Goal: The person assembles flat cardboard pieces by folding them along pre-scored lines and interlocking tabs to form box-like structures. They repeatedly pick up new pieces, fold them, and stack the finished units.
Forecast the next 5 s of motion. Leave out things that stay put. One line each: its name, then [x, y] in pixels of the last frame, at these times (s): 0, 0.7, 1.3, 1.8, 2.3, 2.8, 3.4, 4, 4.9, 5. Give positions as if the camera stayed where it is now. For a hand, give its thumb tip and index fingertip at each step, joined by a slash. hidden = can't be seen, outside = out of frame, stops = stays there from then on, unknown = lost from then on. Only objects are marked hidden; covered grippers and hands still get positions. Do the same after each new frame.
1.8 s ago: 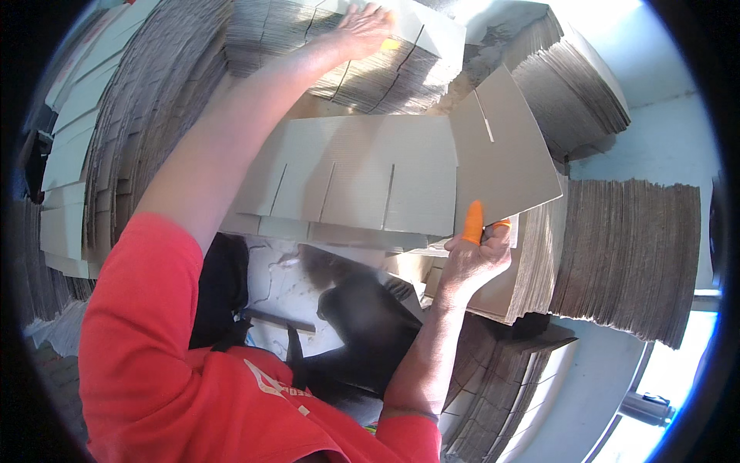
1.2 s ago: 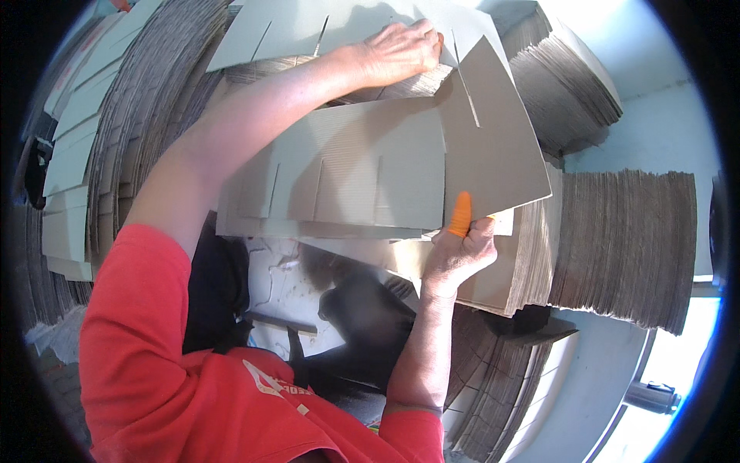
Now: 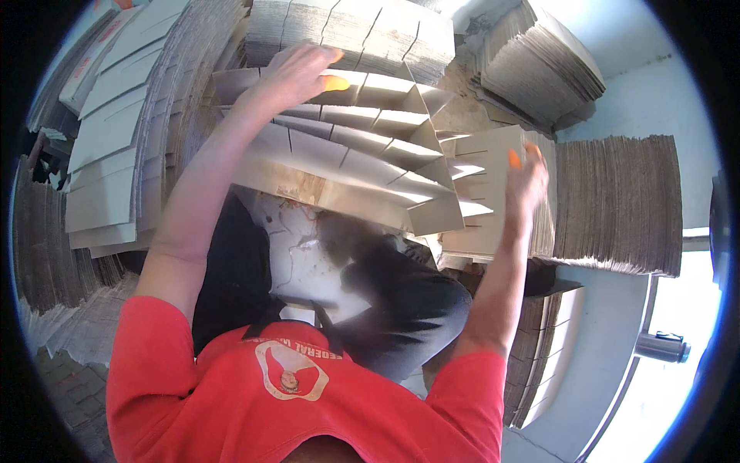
cardboard divider grid: [353, 137] [371, 158] [336, 140] [316, 141] [319, 153] [321, 148] [339, 137] [363, 157] [317, 139] [313, 139]
long slotted cardboard strip: [341, 86] [321, 83] [321, 83] [321, 83] [321, 83] [287, 80] [304, 66] [342, 91] hidden hidden
short slotted cardboard sheet: [486, 191] [510, 192] [504, 124] [464, 120] [439, 125] [422, 134] [397, 135] [398, 146] stops
short slotted cardboard sheet: hidden hidden [480, 249] [480, 249] [480, 249] [480, 249] [480, 249] [496, 203] [450, 114] [420, 113]
left hand: [350, 81]/[345, 55] [457, 106]/[450, 97] [366, 181]/[362, 177] [364, 150]/[367, 140] [351, 140]/[347, 139] [356, 82]/[349, 71] [339, 61]/[344, 57] [327, 148]/[324, 116] [334, 183]/[339, 171] [333, 181]/[340, 171]
right hand: [509, 153]/[526, 145] [527, 209]/[542, 209] [572, 152]/[586, 109] [520, 154]/[531, 110] [489, 148]/[495, 106] [466, 168]/[468, 115] [429, 157]/[425, 138] [506, 228]/[532, 219] [546, 160]/[568, 131] [516, 146]/[533, 116]

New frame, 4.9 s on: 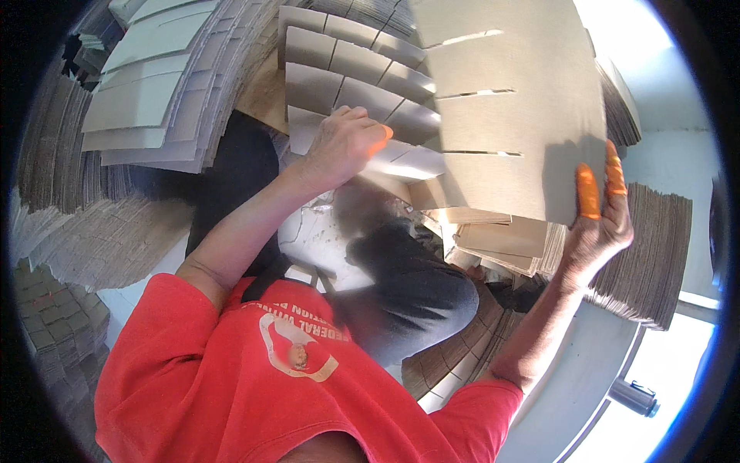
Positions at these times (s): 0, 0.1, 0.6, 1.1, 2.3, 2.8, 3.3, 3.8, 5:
cardboard divider grid: [370, 98] [365, 97] [355, 98] [354, 88] [411, 113] [393, 109] [321, 77] [314, 67] [373, 83]
short slotted cardboard sheet: [515, 104] [491, 94] [457, 86] [448, 81] [400, 115] [400, 115] hidden hidden hidden
short slotted cardboard sheet: [503, 241] [503, 241] [503, 241] [503, 241] [517, 201] [591, 122] [392, 52] [383, 40] [345, 83]
left hand: [377, 144]/[386, 133] [377, 142]/[386, 134] [379, 138]/[387, 134] [382, 138]/[386, 135] [375, 140]/[387, 111] [336, 122]/[338, 101] [341, 119]/[343, 113] [345, 116]/[346, 109] [343, 115]/[354, 99]
right hand: [584, 171]/[608, 152] [561, 151]/[582, 129] [529, 134]/[545, 105] [511, 142]/[526, 114] [534, 229]/[553, 228] [600, 192]/[632, 185] [472, 90]/[489, 50] [461, 92]/[482, 45] [389, 134]/[400, 101]

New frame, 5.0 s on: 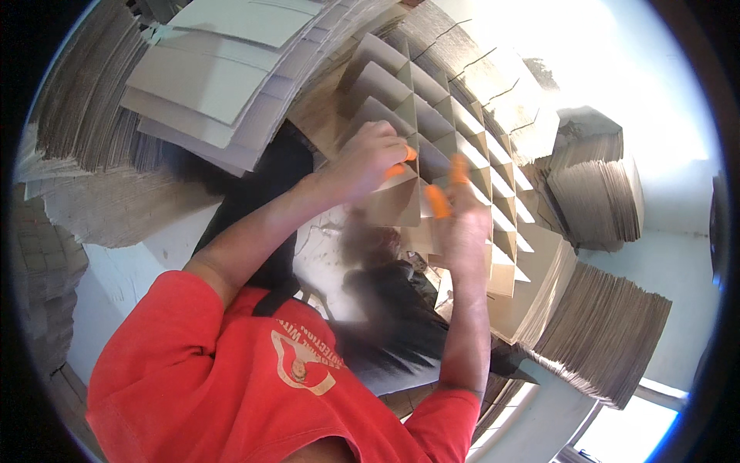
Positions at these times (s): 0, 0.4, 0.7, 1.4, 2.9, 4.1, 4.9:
cardboard divider grid: [434, 145] [459, 162] [473, 173] [572, 7] hidden hidden hidden
short slotted cardboard sheet: [532, 278] [532, 278] [532, 278] [507, 273] [574, 274] [576, 231] [569, 216]
long slotted cardboard strip: hidden hidden hidden [529, 86] [512, 96] [482, 108] [433, 181]
left hand: [398, 166]/[414, 155] [436, 112]/[491, 104] [451, 110]/[502, 116] unknown
right hand: [434, 197]/[454, 171] [494, 222]/[512, 219] [490, 229]/[514, 216] [517, 301]/[533, 300] [562, 318]/[557, 319] [525, 272]/[530, 254] [513, 256]/[513, 254]

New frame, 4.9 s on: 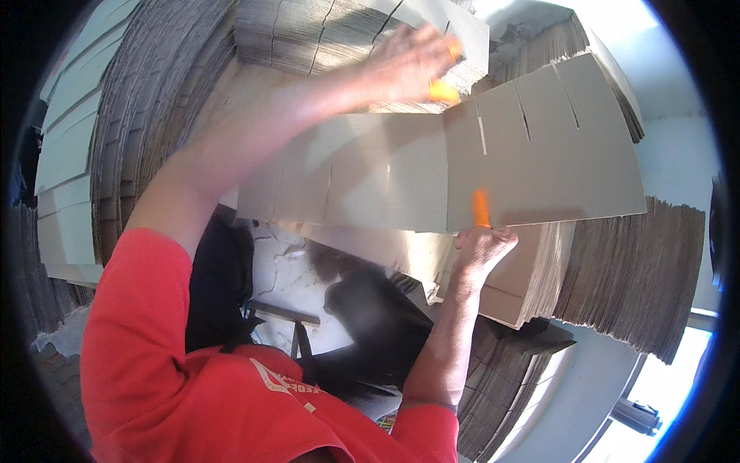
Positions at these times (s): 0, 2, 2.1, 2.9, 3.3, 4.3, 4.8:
short slotted cardboard sheet: [538, 150] [520, 145] [513, 136] [513, 145] [514, 152] [507, 152] [512, 159]
long slotted cardboard strip: [387, 14] [345, 160] [336, 161] [347, 190] hidden hidden hidden
long slotted cardboard strip: hidden [382, 10] [373, 6] [357, 51] [342, 119] [354, 161] [359, 187]
long slotted cardboard strip: hidden hidden hidden hidden [401, 26] [369, 24] [371, 56]
left hand: [445, 100]/[455, 55] [408, 30]/[407, 10] [386, 11]/outside [428, 111]/[443, 96] [420, 213]/[427, 198] [425, 45]/[449, 19] [445, 101]/[453, 91]
right hand: [479, 229]/[475, 229] [479, 220]/[468, 217] [475, 216]/[464, 215] [472, 226]/[461, 215] [489, 211]/[491, 200] [485, 228]/[484, 205] [480, 208]/[511, 192]

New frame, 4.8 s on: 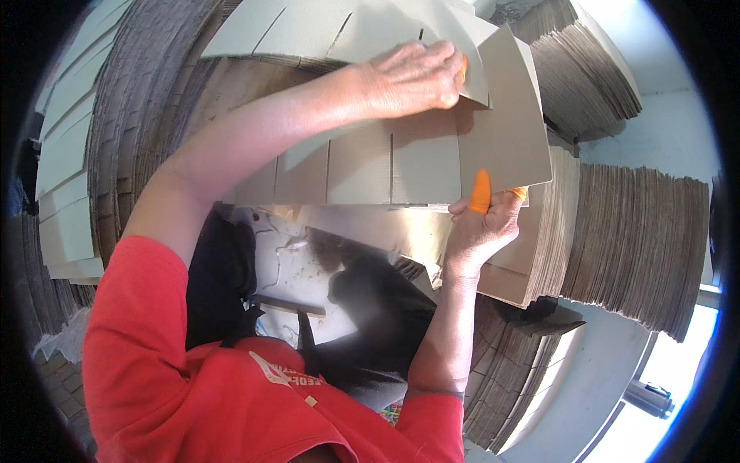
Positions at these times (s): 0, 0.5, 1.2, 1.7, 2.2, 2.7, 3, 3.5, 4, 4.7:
short slotted cardboard sheet: [504, 127] [520, 139] [466, 174] [439, 285] stops
long slotted cardboard strip: [353, 168] [347, 178] [330, 194] [330, 194] [330, 194] [324, 206] [317, 204] [304, 200] stops
long slotted cardboard strip: [353, 35] [345, 52] [298, 101] [320, 103] [282, 127] [282, 127] [282, 127] [271, 84] [274, 64] [279, 63]
short slotted cardboard sheet: [511, 255] [511, 255] [511, 255] [504, 223] [587, 198] [480, 288] [448, 225] [429, 205] [405, 187] [408, 196]
left hand: [434, 78]/[441, 68] [433, 102]/[440, 93] [414, 74]/[410, 49] [318, 113]/[307, 110] [347, 124]/[351, 89] [329, 183]/[339, 180] [337, 185]/[340, 177] [325, 50]/[332, 36] [331, 61]/[329, 57] [391, 99]/[389, 73]
right hand: [477, 182]/[507, 165] [483, 188]/[533, 170] [452, 110]/[448, 95] [518, 243]/[540, 234] [588, 245]/[603, 241] [557, 250]/[594, 214] [529, 237]/[557, 197] [523, 242]/[551, 206] [483, 235]/[490, 199] [469, 204]/[465, 155]

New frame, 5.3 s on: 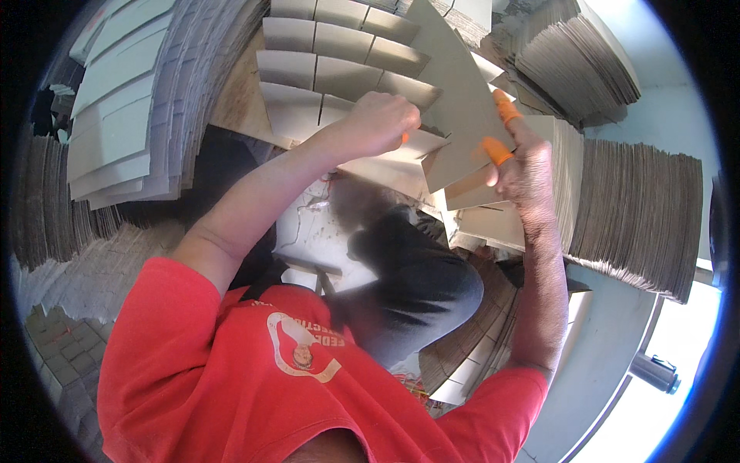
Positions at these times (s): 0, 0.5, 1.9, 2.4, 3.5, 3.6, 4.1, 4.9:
long slotted cardboard strip: [347, 122] [347, 125] [380, 133] [375, 136] [322, 117] [320, 117] [319, 115] [384, 133]
short slotted cardboard sheet: [457, 98] [457, 103] [421, 179] stops
short slotted cardboard sheet: [515, 197] [515, 197] [517, 186] [607, 125] [416, 57] [416, 65] [388, 79] [384, 104]
left hand: [395, 130]/[396, 133] [393, 134]/[394, 137] [363, 81]/[361, 54] [360, 121]/[363, 97] [356, 117]/[364, 114] [356, 120]/[362, 117] [356, 114]/[366, 112] [330, 117]/[338, 79]
right hand: [488, 146]/[495, 95] [492, 148]/[495, 117] [534, 204]/[552, 200] [623, 178]/[640, 176] [486, 65]/[499, 23] [488, 76]/[499, 33] [417, 83]/[417, 59] [534, 208]/[554, 198]

